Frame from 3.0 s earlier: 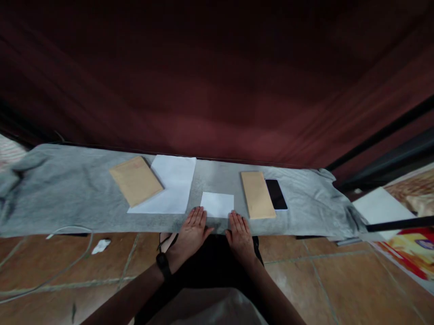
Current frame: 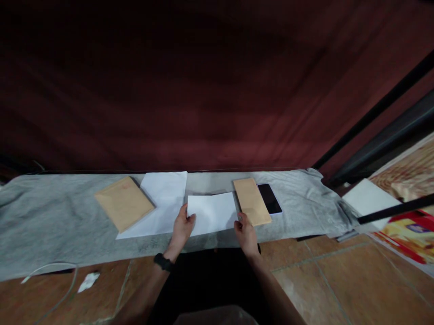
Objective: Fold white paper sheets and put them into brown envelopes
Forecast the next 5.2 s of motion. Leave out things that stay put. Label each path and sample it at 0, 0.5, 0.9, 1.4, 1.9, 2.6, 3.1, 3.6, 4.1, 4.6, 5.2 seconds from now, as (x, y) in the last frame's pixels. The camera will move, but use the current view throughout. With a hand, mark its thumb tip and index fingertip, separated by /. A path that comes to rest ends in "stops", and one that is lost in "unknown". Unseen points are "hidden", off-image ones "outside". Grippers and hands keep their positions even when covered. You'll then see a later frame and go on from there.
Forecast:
left hand: (194, 215)/(191, 205) (196, 216)/(195, 203) (200, 216)/(199, 203) (211, 225)/(208, 211) (210, 225)/(208, 212) (210, 215)/(207, 202) (209, 217)/(206, 204) (209, 217)/(205, 204) (209, 218)/(205, 205) (209, 240)/(207, 222) (213, 247)/(213, 229)
right hand: (236, 223)/(236, 216) (220, 225)/(219, 213) (218, 226)/(218, 213) (223, 225)/(223, 212) (218, 216)/(218, 204) (222, 216)/(221, 204) (214, 214)/(213, 203) (224, 215)/(227, 203) (222, 229)/(226, 214) (224, 230)/(227, 216) (223, 244)/(222, 227)

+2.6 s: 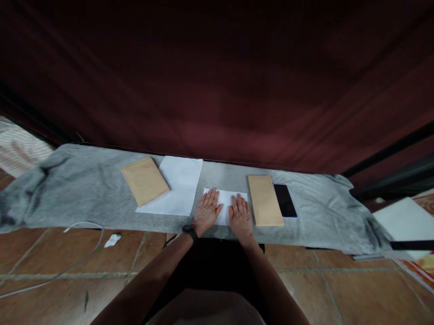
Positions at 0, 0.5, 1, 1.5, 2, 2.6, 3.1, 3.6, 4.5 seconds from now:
left hand: (221, 206)/(219, 193) (219, 207)/(217, 194) (219, 207)/(217, 194) (219, 208)/(217, 195) (218, 230)/(217, 212) (220, 237)/(222, 220) (210, 242)/(211, 219) (212, 240)/(212, 220) (220, 194)/(222, 190)
right hand: (232, 209)/(233, 197) (225, 205)/(225, 195) (234, 208)/(240, 197) (231, 222)/(237, 208) (232, 223)/(237, 210) (230, 236)/(232, 220) (236, 241)/(241, 224) (227, 239)/(227, 223) (229, 237)/(228, 222)

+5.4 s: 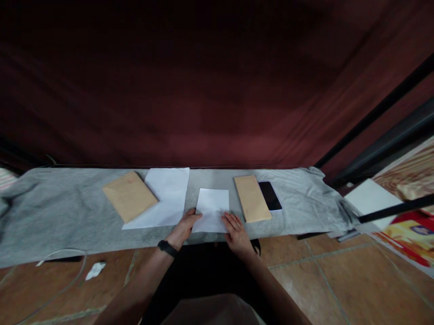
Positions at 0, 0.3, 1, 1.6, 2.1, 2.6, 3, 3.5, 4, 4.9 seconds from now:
left hand: (207, 215)/(203, 213) (200, 215)/(198, 210) (200, 232)/(203, 217) (198, 214)/(197, 218) (198, 211)/(198, 204) (198, 212)/(200, 203) (210, 211)/(211, 202) (211, 214)/(208, 201) (217, 220)/(218, 208) (216, 227)/(217, 212)
right hand: (229, 234)/(221, 218) (230, 235)/(218, 226) (228, 235)/(220, 230) (229, 218)/(227, 221) (229, 213)/(231, 203) (219, 215)/(218, 202) (216, 218)/(216, 205) (223, 217)/(225, 204) (225, 219)/(227, 207) (221, 224)/(221, 211)

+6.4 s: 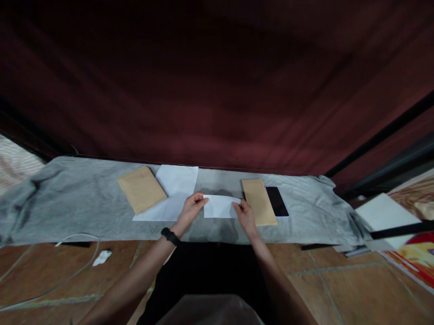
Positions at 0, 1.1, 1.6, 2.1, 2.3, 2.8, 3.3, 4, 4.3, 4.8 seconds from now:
left hand: (208, 200)/(207, 201) (224, 221)/(226, 209) (226, 231)/(226, 214) (224, 228)/(225, 212) (219, 224)/(217, 208) (234, 215)/(237, 203) (222, 212)/(221, 199) stops
right hand: (234, 204)/(232, 205) (228, 218)/(226, 205) (230, 220)/(234, 207) (229, 229)/(233, 215) (229, 228)/(233, 214) (229, 227)/(233, 214) (230, 225)/(233, 212) (232, 218)/(235, 206) (232, 209)/(230, 199) (232, 205)/(229, 199)

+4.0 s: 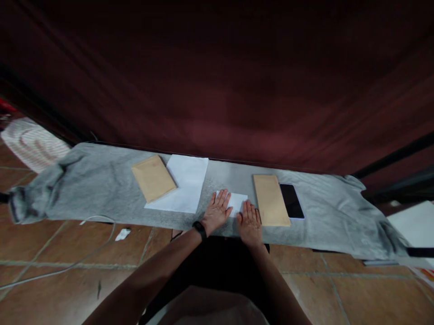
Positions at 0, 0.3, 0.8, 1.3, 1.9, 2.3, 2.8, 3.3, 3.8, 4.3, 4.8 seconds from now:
folded white paper: (232, 204) (231, 204) (233, 206) (232, 200) (228, 195) (238, 200) (236, 206) (233, 208) stops
left hand: (231, 209)/(231, 195) (232, 209)/(231, 195) (231, 210)/(231, 196) (223, 195)/(224, 193) (215, 191)/(222, 194) (231, 212)/(227, 197) (213, 205)/(215, 200) (165, 191)/(146, 186) (202, 204)/(195, 194) (186, 198)/(186, 197) (184, 196)/(186, 197)
right hand: (240, 215)/(244, 202) (241, 205)/(239, 194) (242, 201)/(238, 194) (248, 194)/(243, 192) (238, 208)/(232, 200) (244, 204)/(244, 201) (246, 205)/(248, 206) (244, 204)/(244, 203) (245, 205)/(245, 199) (246, 205)/(244, 203) (245, 205)/(244, 203)

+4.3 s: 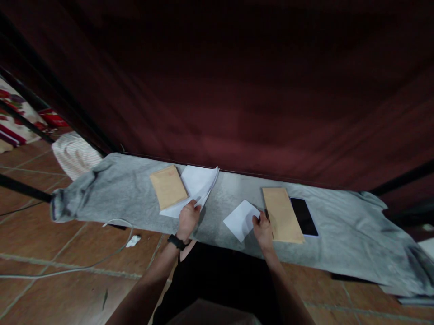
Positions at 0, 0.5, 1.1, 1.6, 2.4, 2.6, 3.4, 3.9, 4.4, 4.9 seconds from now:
left hand: (198, 207)/(197, 206) (196, 205)/(198, 206) (195, 204)/(198, 207) (224, 217)/(224, 205) (244, 249)/(248, 230) (243, 251)/(244, 233) (245, 254)/(248, 229) (242, 255)/(243, 230) (229, 219)/(234, 208) (227, 220)/(232, 210)
right hand: (255, 217)/(254, 215) (255, 217)/(254, 215) (255, 214)/(255, 215) (255, 212)/(253, 213) (251, 209)/(255, 198) (234, 217)/(231, 208) (239, 203)/(240, 194) (240, 217)/(240, 206) stops

